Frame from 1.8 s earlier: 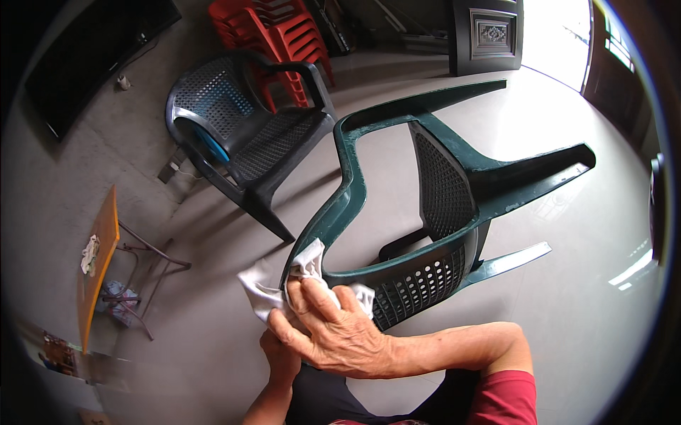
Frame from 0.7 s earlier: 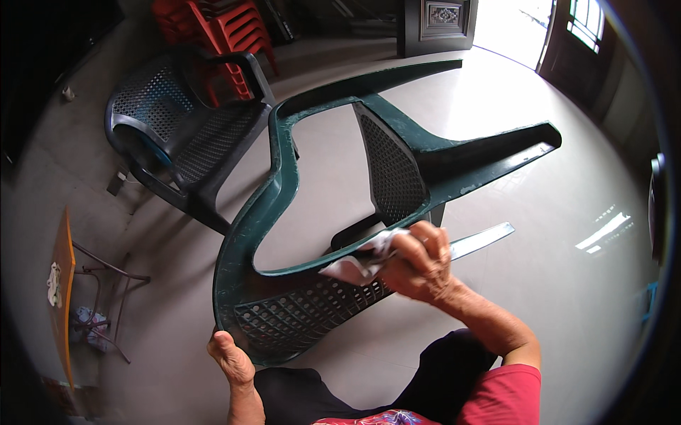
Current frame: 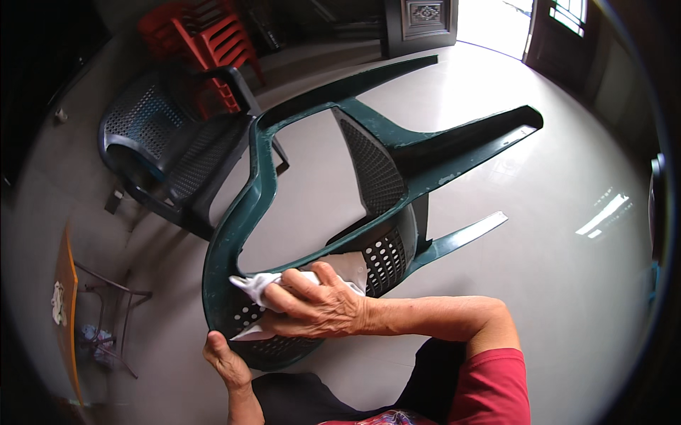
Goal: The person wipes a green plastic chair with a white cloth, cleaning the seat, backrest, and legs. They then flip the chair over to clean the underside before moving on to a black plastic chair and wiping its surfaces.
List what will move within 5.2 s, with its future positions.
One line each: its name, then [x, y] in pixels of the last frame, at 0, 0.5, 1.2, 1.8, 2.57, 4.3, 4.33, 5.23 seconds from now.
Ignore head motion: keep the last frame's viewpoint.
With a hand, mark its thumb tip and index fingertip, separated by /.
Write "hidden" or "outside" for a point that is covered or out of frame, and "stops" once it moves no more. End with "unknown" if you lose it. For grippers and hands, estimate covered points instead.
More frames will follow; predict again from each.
green plastic chair: [378, 191] [379, 186] [401, 186] [404, 164] [398, 168] [401, 174] [403, 175] [370, 148]
white cloth: [303, 285] [423, 223] [440, 266] [436, 183] [425, 94] [367, 86] [365, 90] [397, 183]
left hand: [208, 334]/[227, 322] [194, 326]/[212, 303] [266, 211]/[270, 224] [295, 266]/[286, 247] [294, 280]/[289, 258] [299, 266]/[302, 229] [297, 244]/[304, 215] [288, 276]/[276, 268]
right hand: [279, 324]/[274, 313] [419, 233]/[427, 216] [439, 240]/[442, 235] [447, 197]/[441, 197] [431, 73]/[419, 85] [383, 112]/[387, 90] [386, 113]/[387, 90] [405, 181]/[408, 153]

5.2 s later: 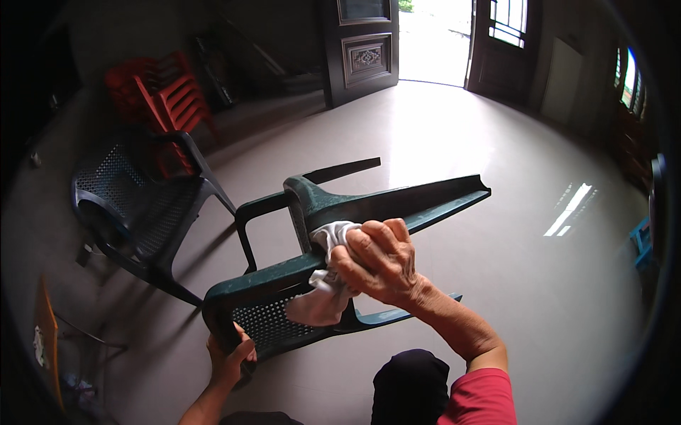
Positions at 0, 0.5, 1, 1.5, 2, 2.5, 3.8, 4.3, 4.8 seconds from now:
green plastic chair: [311, 228] [324, 253] [328, 268] [318, 247] [333, 272] [307, 270] [319, 287] [310, 256] [314, 255]
white cloth: [328, 271] [353, 314] [469, 207] [356, 278] [434, 270] [329, 324] [331, 217] [329, 203] [348, 255]
left hand: [251, 341]/[240, 335] [248, 346]/[237, 341] [251, 352]/[243, 348] [253, 349]/[244, 347] [257, 357]/[249, 350] [269, 360]/[259, 348] [292, 417]/[293, 394] [297, 390]/[296, 367] [286, 355]/[272, 318]
right hand: [337, 266]/[334, 248] [363, 289]/[364, 269] [483, 199]/[488, 186] [306, 325]/[284, 286] [433, 263]/[433, 249] [334, 344]/[333, 305] [313, 233]/[316, 216] [317, 228]/[316, 206] [339, 284]/[338, 259]

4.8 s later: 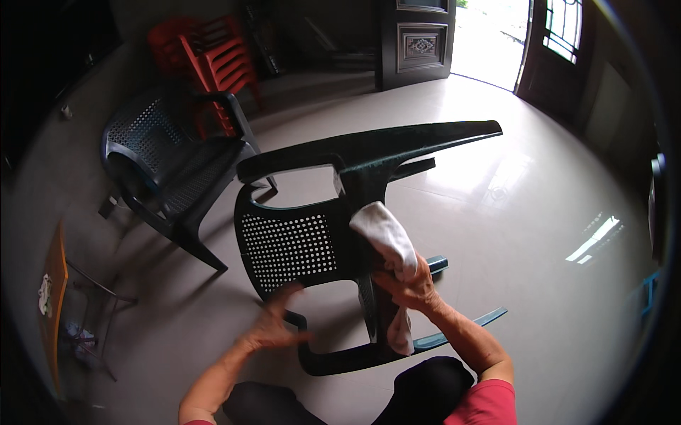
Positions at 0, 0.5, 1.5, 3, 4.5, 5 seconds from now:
green plastic chair: [356, 244] [375, 254] [382, 260] [376, 265] [380, 255] [380, 265]
white cloth: [392, 250] [522, 234] [505, 147] [463, 164] [501, 191] [477, 223]
left hand: [306, 340]/[299, 300] [284, 205]/[262, 191] [286, 216]/[258, 203] [285, 215]/[258, 201] [287, 207]/[259, 198] [284, 213]/[254, 205]
right hand: [377, 278]/[381, 252] [514, 235]/[502, 218] [501, 163]/[523, 150] [403, 218]/[384, 161] [511, 181]/[505, 167] [501, 206]/[484, 206]

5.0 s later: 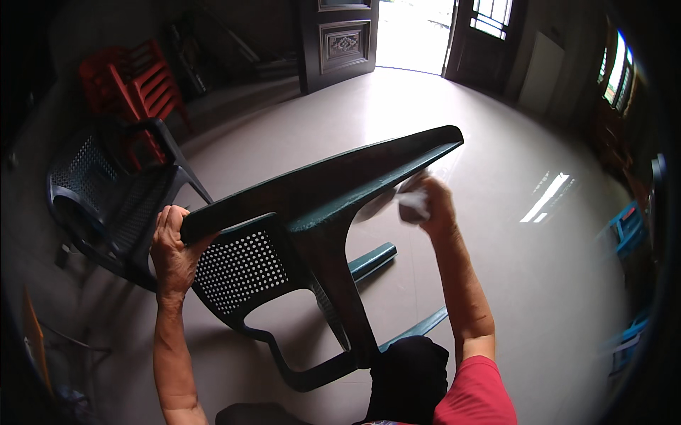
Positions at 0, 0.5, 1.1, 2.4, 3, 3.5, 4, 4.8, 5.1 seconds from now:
green plastic chair: [319, 260] [314, 257] [305, 261] [287, 256] [308, 264] [303, 268] [281, 266] [292, 253] [326, 248]
white cloth: [409, 202] [352, 232] [372, 253] [336, 306] [358, 305] [385, 303] hidden hidden hidden
left hand: [217, 227]/[189, 225] [214, 226]/[188, 223] [220, 225]/[193, 221] [204, 223]/[182, 218] [207, 227]/[185, 222] [217, 220]/[190, 209] [230, 306]/[225, 308] [257, 321]/[259, 324] [260, 272]/[260, 269]
right hand: [429, 181]/[412, 185] [346, 222]/[334, 224] [374, 224]/[359, 221] [328, 311]/[332, 310] [292, 240]/[289, 235] [367, 299]/[351, 292] [339, 305]/[351, 278] [368, 282]/[378, 261] [433, 276]/[439, 257]

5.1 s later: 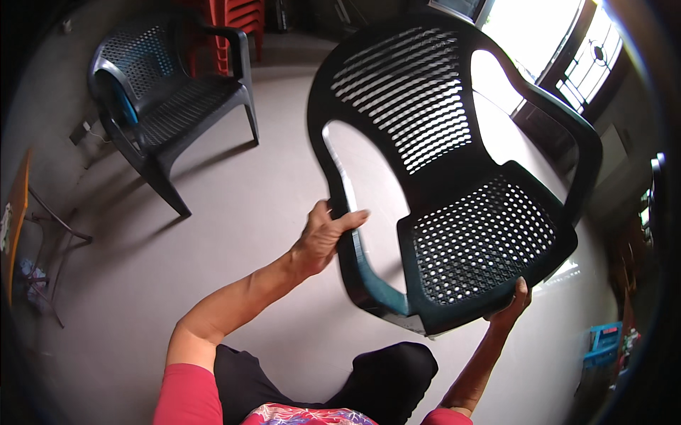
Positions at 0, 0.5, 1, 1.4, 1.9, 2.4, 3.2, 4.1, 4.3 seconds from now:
green plastic chair: [463, 207] [507, 229] [513, 221] [498, 230] stops
white cloth: hidden hidden hidden hidden hidden [413, 318] [248, 191] [188, 213] [186, 255]
black plastic chair: [172, 93] [172, 93] [172, 93] [172, 93] [174, 93] [161, 127] [165, 176] [156, 171] [155, 169]
left hand: [368, 208]/[357, 207] [496, 323]/[507, 263] [485, 317]/[509, 281] [260, 214]/[242, 203] [149, 144]/[141, 143] [172, 189]/[159, 177] [171, 301]/[155, 279] [174, 307]/[158, 294] [177, 312]/[160, 298]
right hand: [517, 282]/[521, 267] [533, 319]/[525, 307] [508, 281]/[504, 275] [384, 253]/[379, 248] [384, 270]/[386, 268] [423, 316]/[425, 311] [234, 250]/[232, 211] [202, 238]/[187, 219] [207, 274]/[189, 254]

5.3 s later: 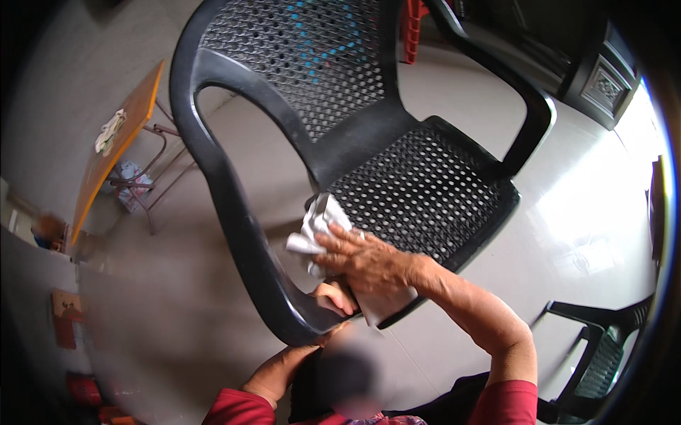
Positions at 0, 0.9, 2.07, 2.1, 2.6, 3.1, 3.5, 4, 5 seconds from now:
white cloth: [328, 236] [449, 264] [429, 305] [448, 296] [417, 254] [502, 210] [478, 240] [447, 261] [481, 225]
black plastic chair: [372, 159] [458, 190] [467, 214] [463, 215] [463, 198] [465, 190] [451, 204] [415, 176] [468, 199]
left hand: [351, 329]/[334, 307] [336, 321]/[324, 296] [331, 321]/[324, 297] [331, 321]/[324, 297] [333, 318]/[320, 295] [333, 320]/[322, 297] [267, 286]/[259, 263] [413, 283]/[437, 222] [411, 279]/[431, 230]
right hand: [345, 278]/[316, 253] [427, 285]/[449, 265] [449, 294]/[440, 284] [468, 289]/[462, 276] [403, 296]/[417, 268] [514, 201]/[505, 199] [476, 238]/[484, 227] [456, 247]/[459, 236] [466, 239]/[492, 228]

